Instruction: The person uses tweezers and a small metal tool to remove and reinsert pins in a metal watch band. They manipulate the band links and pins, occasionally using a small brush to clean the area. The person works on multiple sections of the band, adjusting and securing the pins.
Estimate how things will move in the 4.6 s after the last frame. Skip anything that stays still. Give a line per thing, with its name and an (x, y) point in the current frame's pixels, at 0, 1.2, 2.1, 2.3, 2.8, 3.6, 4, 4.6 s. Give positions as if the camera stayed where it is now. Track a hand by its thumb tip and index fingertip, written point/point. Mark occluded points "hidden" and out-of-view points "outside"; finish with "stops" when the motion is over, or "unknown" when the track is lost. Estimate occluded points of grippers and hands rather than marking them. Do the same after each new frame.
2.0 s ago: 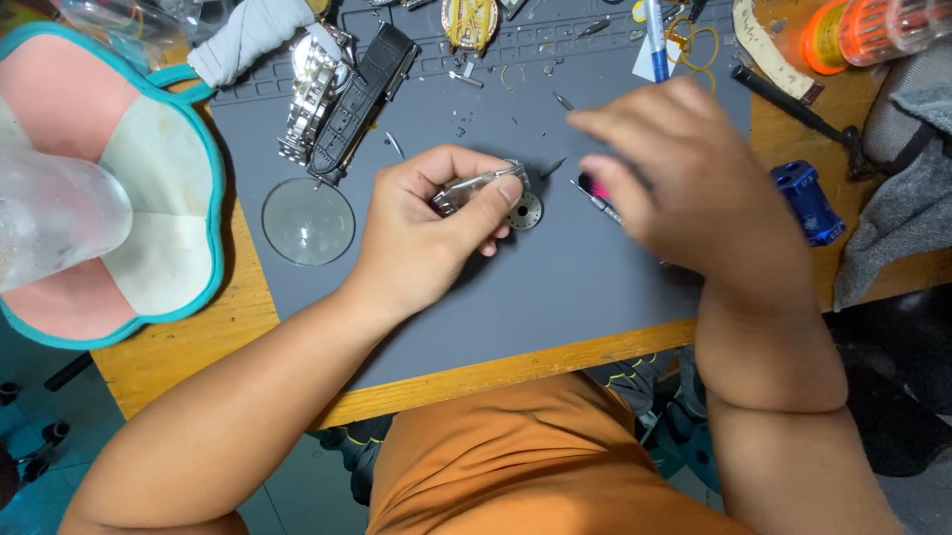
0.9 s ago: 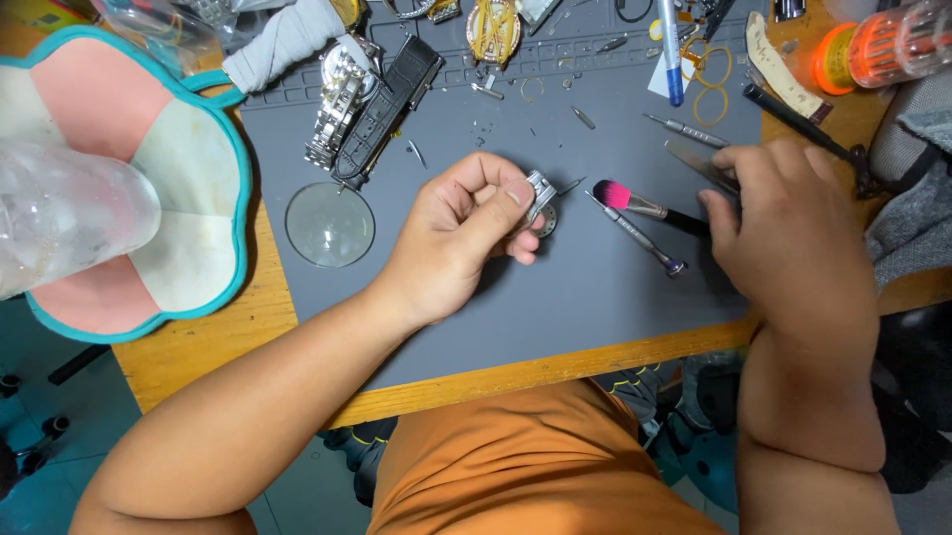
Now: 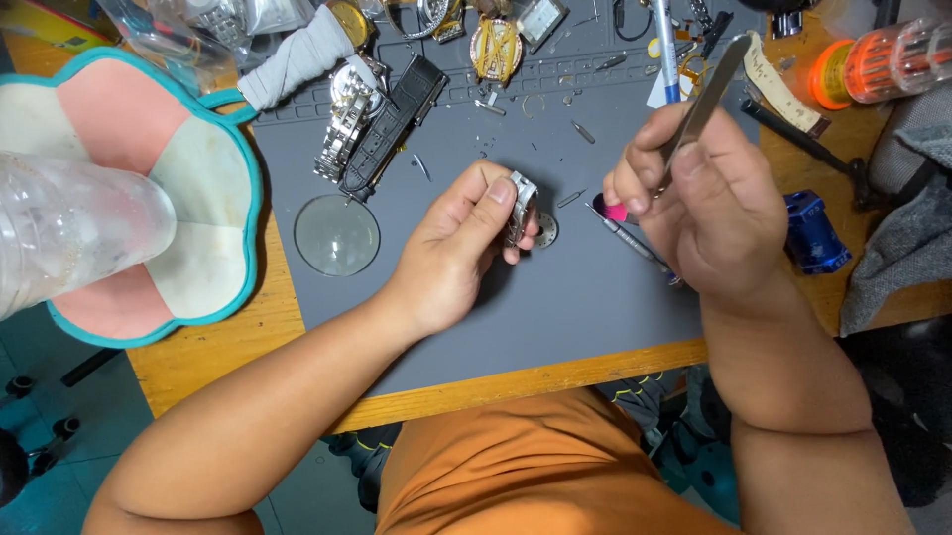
silver watch case with short metal band: (521, 208) (529, 215) (535, 213) (536, 213) (536, 215) (508, 213) (531, 212) (520, 230)
metal tweezers: (702, 111) (663, 192) (653, 181) (655, 182) (659, 185) (719, 194) (697, 194) (676, 243)
left hand: (507, 188)/(520, 212) (516, 206)/(535, 220) (522, 214)/(546, 217) (523, 212)/(548, 216) (520, 211)/(546, 219) (494, 188)/(506, 212) (514, 214)/(536, 220) (504, 202)/(531, 236)
right hand: (686, 154)/(645, 142) (613, 209)/(628, 178) (603, 197)/(621, 178) (607, 198)/(625, 180) (612, 187)/(632, 181) (658, 193)/(693, 169) (635, 203)/(665, 180) (600, 259)/(642, 227)

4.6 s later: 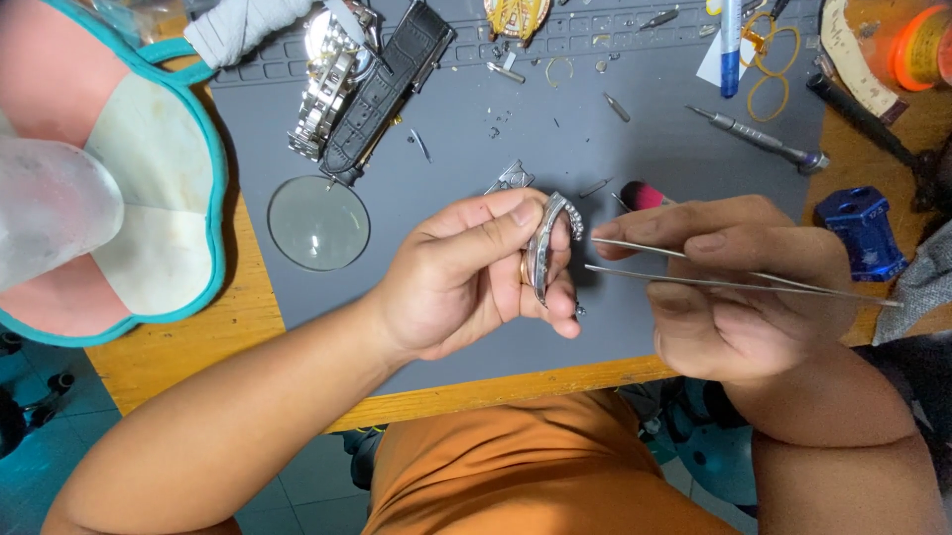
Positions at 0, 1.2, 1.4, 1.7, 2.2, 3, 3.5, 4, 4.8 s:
silver watch case with short metal band: (547, 242) (566, 251) (565, 257) (559, 230) (572, 238) (581, 286) (581, 299) (571, 263) (585, 317)
metal tweezers: (741, 276) (722, 270) (726, 295) (807, 303) (792, 246) (667, 249) (646, 237) (665, 247) (650, 282)
left hand: (530, 208)/(560, 250) (550, 236)/(559, 272) (548, 235)/(553, 278) (547, 212)/(549, 257) (557, 257)/(581, 255) (567, 297)/(578, 255) (561, 295)/(583, 269) (572, 275)/(579, 249) (580, 321)/(607, 298)
right hand: (641, 283)/(700, 254) (707, 291)/(686, 257) (728, 296)/(690, 277) (717, 300)/(792, 280) (695, 316)/(728, 226) (614, 297)/(608, 283) (612, 306)/(606, 313) (592, 277)/(612, 286) (626, 318)/(617, 321)

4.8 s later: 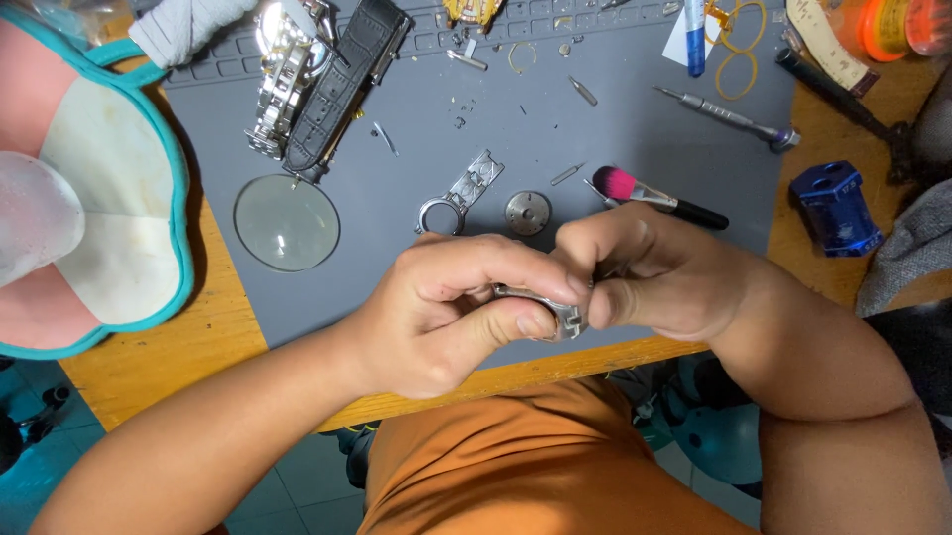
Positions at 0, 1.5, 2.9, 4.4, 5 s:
silver watch case with short metal band: (553, 309) (549, 227) (575, 274) (542, 211) (549, 222)
metal tweezers: (617, 270) (619, 245) (663, 228) (718, 275) (716, 274)
left hand: (547, 313)/(573, 289) (537, 238)/(550, 200) (569, 286)/(581, 260) (534, 246)/(549, 210) (537, 254)/(555, 220)
right hand: (593, 308)/(588, 311) (578, 228)/(599, 230) (605, 255)/(620, 275) (649, 273)/(650, 237) (641, 274)/(641, 244)

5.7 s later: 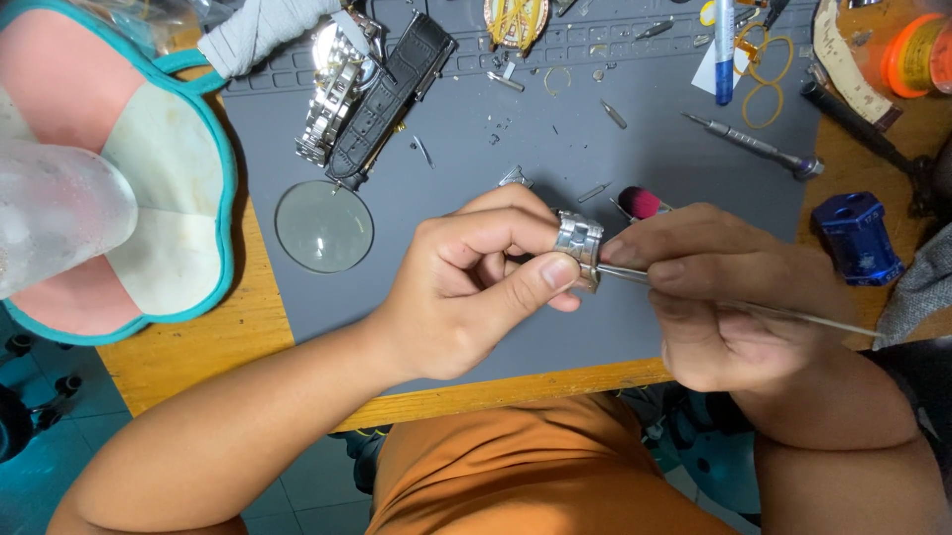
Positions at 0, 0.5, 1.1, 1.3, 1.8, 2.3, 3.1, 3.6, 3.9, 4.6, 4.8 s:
silver watch case with short metal band: (579, 248) (580, 236) (579, 251) (573, 263) (574, 245) (571, 244) (579, 239) (560, 235) (562, 238) (563, 240) (561, 268)
metal tweezers: (735, 302) (742, 285) (742, 276) (738, 289) (736, 247) (726, 250) (739, 247) (755, 237) (766, 238) (716, 252) (722, 286)
left hand: (562, 270)/(579, 262) (566, 269)/(583, 248) (566, 266)/(581, 258) (559, 258)/(569, 270) (559, 259)/(579, 252) (558, 257)/(570, 254) (562, 259)/(579, 258) (546, 244)/(566, 247) (548, 239)/(563, 243) (551, 249)/(568, 248) (553, 253)/(559, 271)
right hand: (680, 288)/(656, 278) (692, 286)/(668, 275) (660, 272)/(664, 258) (662, 288)/(659, 264) (667, 254)/(658, 234) (657, 256)/(652, 220) (673, 259)/(671, 230) (677, 244)/(670, 229) (685, 236)/(683, 206) (643, 251)/(639, 227) (684, 288)/(641, 261)

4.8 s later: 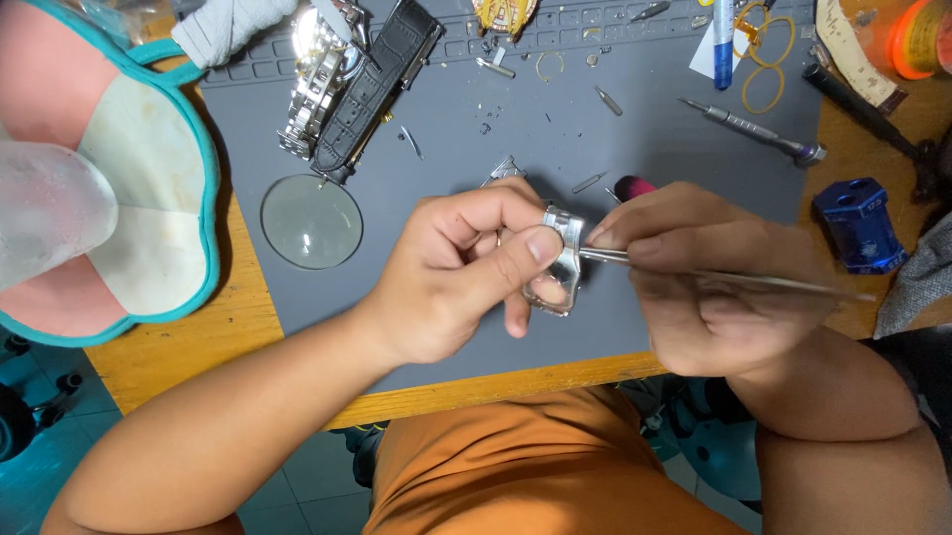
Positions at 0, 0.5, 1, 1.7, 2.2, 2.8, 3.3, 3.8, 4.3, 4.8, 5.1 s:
silver watch case with short metal band: (558, 260) (564, 243) (543, 219) (550, 219) (551, 257) (565, 257) (580, 293) (570, 297) (566, 249) (567, 223) (573, 251)
metal tweezers: (726, 276) (747, 275) (787, 298) (779, 216) (662, 269) (646, 303) (657, 252) (622, 233) (644, 211) (655, 212) (650, 206)
left hand: (549, 244)/(555, 263) (552, 279)/(563, 253) (529, 223)/(537, 244) (545, 245)/(547, 240) (582, 274)/(568, 252) (544, 263)/(567, 250) (566, 308)/(581, 299) (567, 311)/(574, 306) (569, 271)/(576, 257) (560, 238)/(564, 230) (570, 271)/(581, 263)
right hand: (686, 279)/(641, 251) (665, 270)/(664, 266) (806, 333)/(745, 299) (699, 209)/(695, 167) (608, 266)/(585, 247) (596, 260)/(599, 248) (614, 292)/(612, 285) (594, 293)/(599, 274) (594, 237)/(598, 232) (601, 238)/(629, 221) (603, 243)/(611, 235)

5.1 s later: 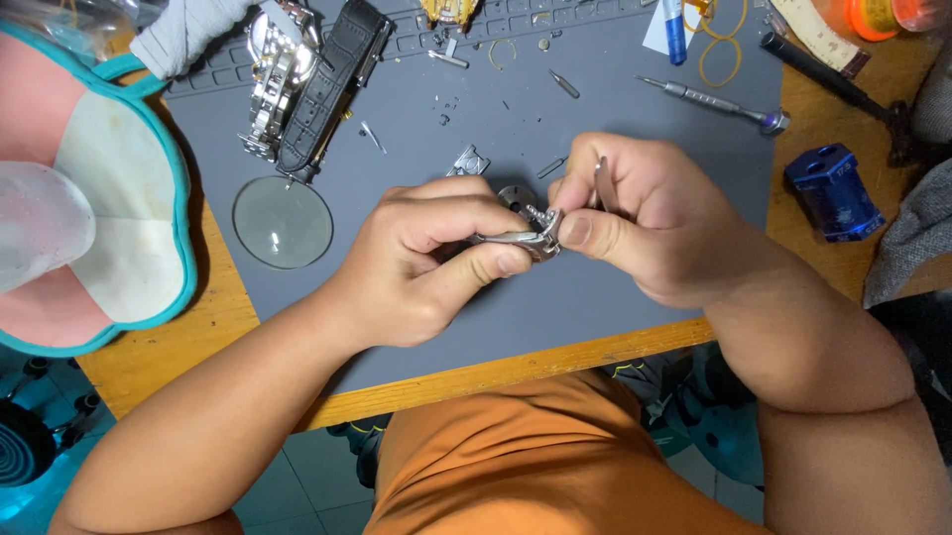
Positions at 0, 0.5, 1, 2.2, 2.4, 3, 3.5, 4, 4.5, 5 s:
silver watch case with short metal band: (530, 235) (533, 213) (506, 193) (522, 203) (521, 207) (527, 218) (533, 258) (537, 239) (544, 249) (544, 266)
metal tweezers: (604, 186) (769, 144) (674, 220) (690, 195) (686, 187) (759, 158) (616, 202) (648, 218) (649, 195) (655, 191)
left hand: (523, 252)/(536, 245) (521, 245)/(535, 218) (479, 200)/(510, 207) (503, 236)/(518, 239) (525, 257)/(524, 239) (522, 251)/(531, 241) (532, 271)/(539, 265) (531, 246)/(536, 252) (534, 264)/(526, 280) (531, 255)/(582, 268)
right hand: (561, 225)/(569, 217) (744, 147)/(657, 167) (638, 243)/(615, 202) (661, 202)/(643, 177) (654, 186)/(609, 203) (759, 162)/(745, 131) (567, 210)/(571, 220) (583, 234)/(583, 236) (572, 205)/(579, 211) (568, 206)/(567, 196)

